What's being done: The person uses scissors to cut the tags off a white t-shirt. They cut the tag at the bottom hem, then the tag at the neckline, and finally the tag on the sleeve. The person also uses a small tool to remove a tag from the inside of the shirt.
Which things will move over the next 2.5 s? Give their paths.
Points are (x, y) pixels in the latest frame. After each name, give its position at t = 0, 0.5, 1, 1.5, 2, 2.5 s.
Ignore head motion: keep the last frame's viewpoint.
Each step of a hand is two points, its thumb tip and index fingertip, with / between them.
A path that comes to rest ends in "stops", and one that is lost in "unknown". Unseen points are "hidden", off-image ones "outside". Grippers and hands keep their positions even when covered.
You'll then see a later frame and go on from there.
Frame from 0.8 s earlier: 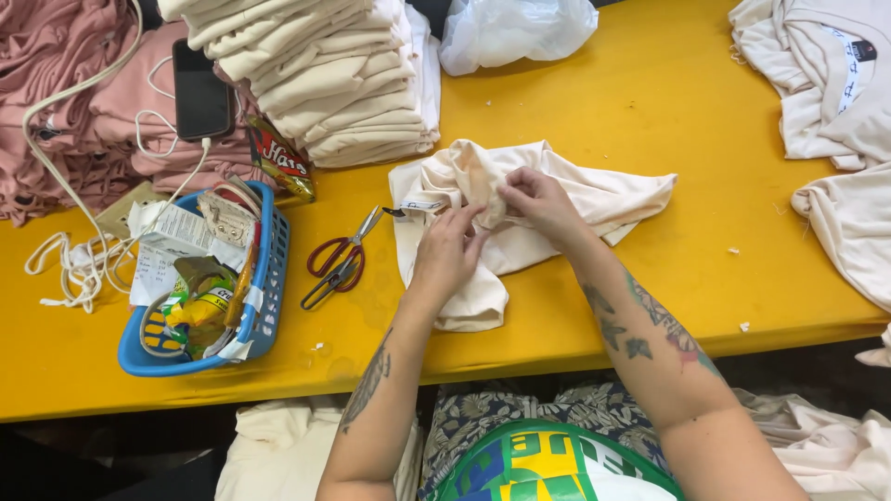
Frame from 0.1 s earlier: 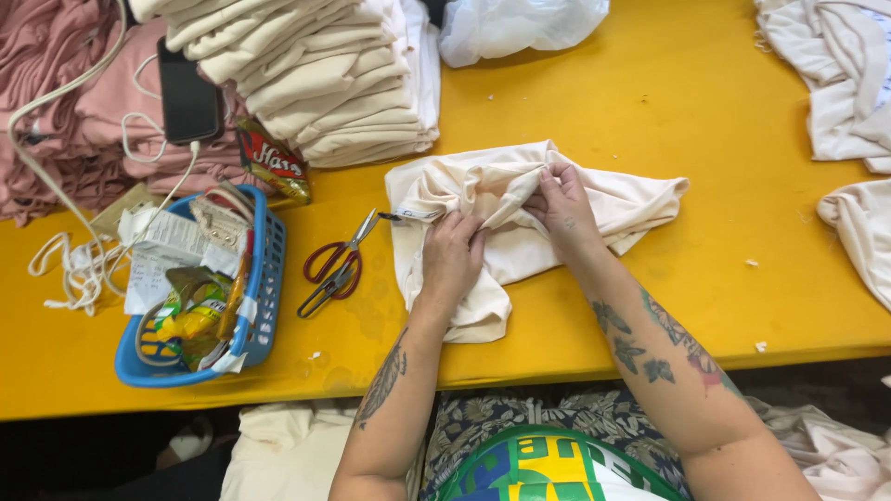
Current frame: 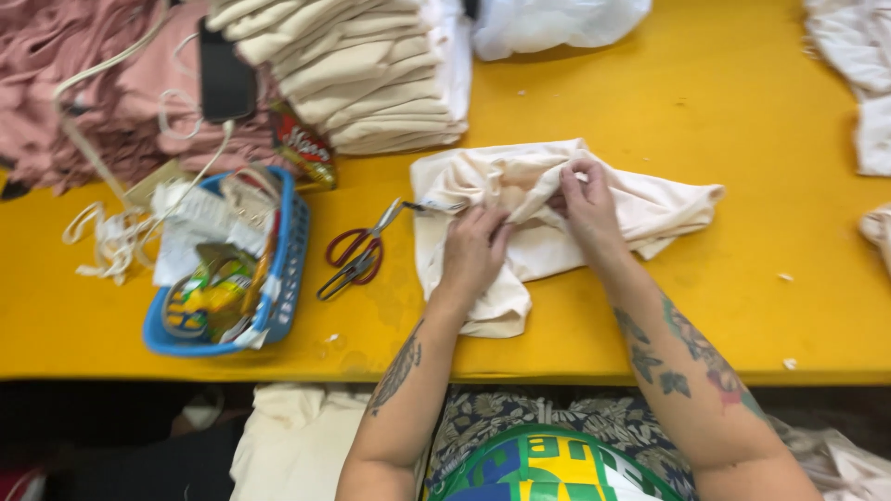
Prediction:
red-handled scissors: (369, 238) (370, 239) (374, 236) (350, 215) (479, 230) (478, 221)
small black thread snips: (345, 276) (363, 263) (403, 274) stops
left hand: (513, 226)/(510, 217) (354, 259)/(345, 255) (369, 262)/(355, 251) (372, 240)/(354, 229) (460, 267)/(458, 226) (456, 246)/(459, 215)
right hand: (564, 168)/(566, 168) (552, 180)/(554, 184) (550, 181)/(552, 184) (531, 208)/(548, 178) (535, 204)/(547, 176) (533, 200)/(541, 172)

